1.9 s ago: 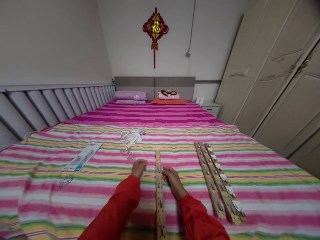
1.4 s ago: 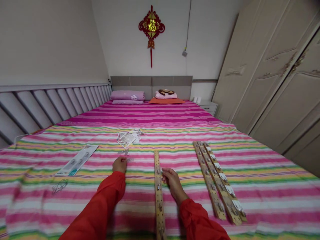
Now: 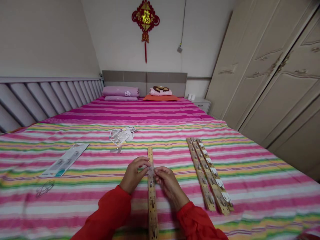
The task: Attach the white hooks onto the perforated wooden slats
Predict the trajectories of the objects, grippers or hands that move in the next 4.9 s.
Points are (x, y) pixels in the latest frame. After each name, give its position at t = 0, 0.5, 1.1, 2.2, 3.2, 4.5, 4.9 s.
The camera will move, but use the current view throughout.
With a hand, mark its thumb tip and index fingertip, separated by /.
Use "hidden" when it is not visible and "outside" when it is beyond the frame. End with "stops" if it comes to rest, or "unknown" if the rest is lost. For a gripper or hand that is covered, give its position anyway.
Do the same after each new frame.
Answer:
clear adhesive hook: (151, 172) (153, 169) (149, 159) (151, 155) (151, 159) stops
clear adhesive hook: (118, 150) (118, 150) (118, 150) (118, 150) (118, 150) (121, 149) (133, 155)
left hand: (148, 167)/(151, 167) (150, 166)/(151, 164) (146, 159)/(145, 160) (150, 155)/(148, 156) unknown
right hand: (154, 170)/(155, 172) (155, 166)/(155, 168) (156, 160)/(155, 161) (153, 157)/(154, 157) (152, 158)/(153, 159) (157, 155)/(155, 159) (156, 156)/(155, 159)

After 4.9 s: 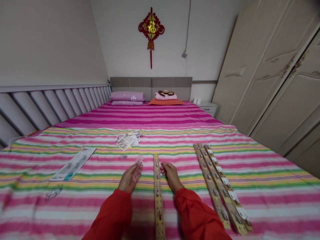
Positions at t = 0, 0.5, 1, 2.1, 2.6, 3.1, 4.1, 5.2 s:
clear adhesive hook: (139, 161) (153, 166) (153, 165) (156, 159) (156, 152) (157, 153) (156, 157) (156, 157)
left hand: (138, 165)/(138, 163) (150, 168)/(148, 170) (149, 160)/(149, 164) (154, 156)/(152, 158) (156, 150)/(154, 152) (155, 154)/(154, 155) (156, 157)/(154, 156) unknown
right hand: (163, 162)/(162, 166) (158, 162)/(157, 160) (159, 165)/(159, 166) (160, 156)/(161, 157) (158, 151)/(159, 151) (159, 154)/(158, 154) (158, 157)/(157, 155) (159, 158)/(160, 156)

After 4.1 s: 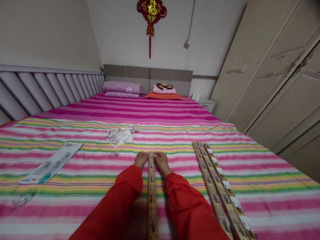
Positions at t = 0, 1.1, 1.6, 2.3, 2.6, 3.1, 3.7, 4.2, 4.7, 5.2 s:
perforated wooden slat: (152, 193) (152, 193) (152, 193) (152, 193) (151, 201) (168, 196) (198, 187) (209, 198) (226, 219) (226, 219)
right hand: (153, 156)/(153, 153) (154, 157)/(156, 155) (159, 160)/(160, 166) outside outside unknown

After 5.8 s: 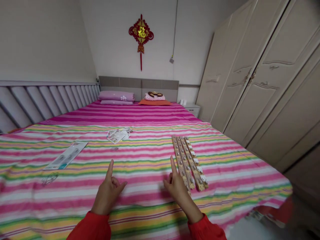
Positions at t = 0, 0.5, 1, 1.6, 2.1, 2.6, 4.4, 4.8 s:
perforated wooden slat: (179, 163) (179, 163) (178, 162) (136, 149) (118, 149) (115, 153) (127, 173) hidden
left hand: (126, 179)/(111, 162) (143, 190)/(141, 186) (150, 191)/(151, 192) (140, 167)/(137, 165) (114, 154)/(117, 160) (114, 145)/(117, 149) (107, 137)/(110, 143) unknown
right hand: (166, 180)/(169, 158) (195, 192)/(191, 200) (182, 184)/(179, 184) (140, 175)/(139, 167) (125, 167)/(124, 162) (124, 173)/(122, 167) unknown

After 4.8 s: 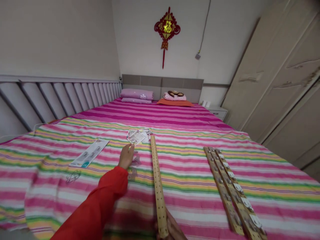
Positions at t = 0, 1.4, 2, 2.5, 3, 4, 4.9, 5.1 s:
perforated wooden slat: (221, 187) (217, 183) (147, 155) (139, 158) (142, 163) (162, 182) (152, 188) (155, 184)

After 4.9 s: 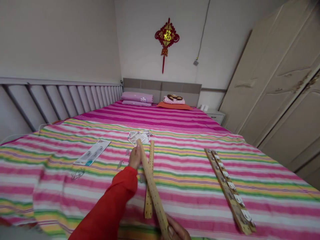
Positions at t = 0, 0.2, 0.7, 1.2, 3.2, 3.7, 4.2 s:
perforated wooden slat: (152, 185) (154, 182) (158, 175) stops
perforated wooden slat: (224, 188) (224, 188) (224, 188) (224, 188) (145, 184) hidden hidden
left hand: (141, 145)/(142, 151) (138, 146)/(140, 152) (163, 181)/(163, 171) (160, 182)/(162, 174) unknown

